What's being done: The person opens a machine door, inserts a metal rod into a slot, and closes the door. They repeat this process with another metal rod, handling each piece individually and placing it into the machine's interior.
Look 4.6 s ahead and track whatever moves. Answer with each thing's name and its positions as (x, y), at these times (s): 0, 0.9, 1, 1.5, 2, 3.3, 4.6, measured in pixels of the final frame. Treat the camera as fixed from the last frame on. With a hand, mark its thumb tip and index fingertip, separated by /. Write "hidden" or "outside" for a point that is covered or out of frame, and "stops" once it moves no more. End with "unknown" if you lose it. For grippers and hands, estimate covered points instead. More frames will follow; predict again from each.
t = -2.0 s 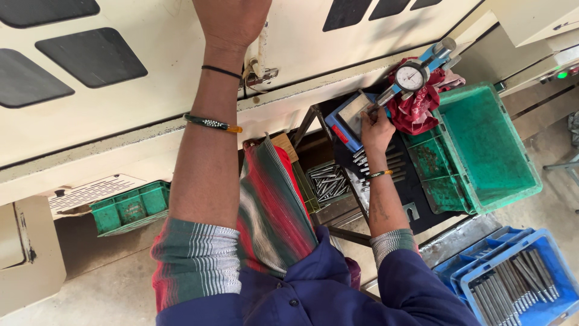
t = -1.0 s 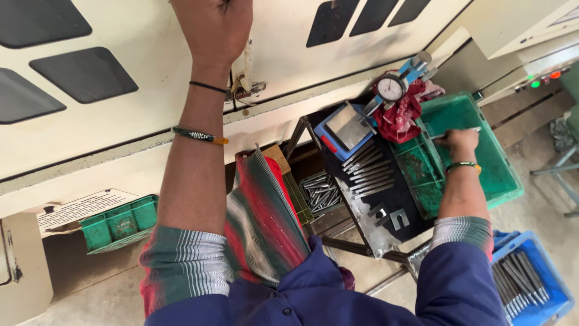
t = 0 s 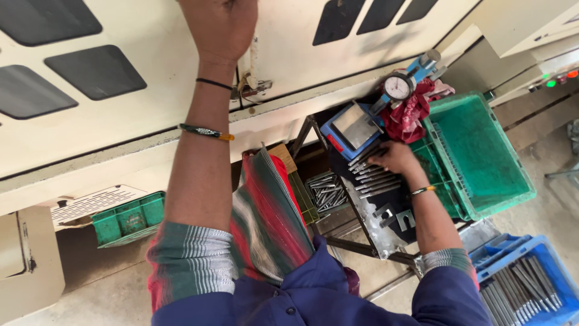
steel rod: hidden (364, 154) (363, 153) (371, 130) (256, 53) (255, 46) (257, 43)
cream sliding machine door with windows: (113, 72) (30, 76) (28, 77) (18, 72) outside (21, 56) (25, 61)
left hand: outside/(234, 8) outside outside outside outside outside outside
right hand: (370, 158)/(382, 144) (356, 156)/(369, 152) (359, 153)/(370, 151) (380, 101)/(381, 107) (246, 24)/(238, 11) (235, 28)/(235, 31) (240, 28)/(242, 30)

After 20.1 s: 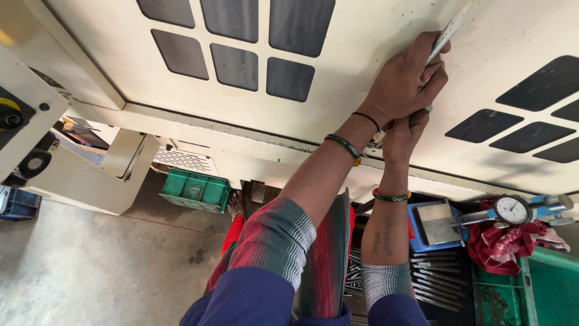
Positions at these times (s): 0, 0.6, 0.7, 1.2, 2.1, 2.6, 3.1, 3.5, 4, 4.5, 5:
cream sliding machine door with windows: (261, 56) (261, 56) (261, 56) (261, 56) (260, 56) (260, 57) (260, 57) (261, 56) (262, 56) (261, 54) (249, 50)
left hand: (442, 71)/(444, 47) (442, 72)/(444, 47) (442, 71)/(444, 47) (443, 71)/(444, 47) (442, 71)/(443, 47) (442, 70)/(444, 46) (442, 70)/(444, 47) (442, 71)/(444, 46) (443, 71)/(445, 47) (455, 65)/(440, 58) (433, 53)/(421, 53)
right hand: (405, 106)/(409, 103) (405, 106)/(407, 103) (405, 106)/(407, 103) (406, 105)/(408, 102) (406, 105)/(407, 102) (405, 106)/(408, 102) (405, 105)/(407, 102) (404, 106)/(410, 101) (405, 107)/(410, 102) (406, 107)/(406, 105) (415, 96)/(413, 94)

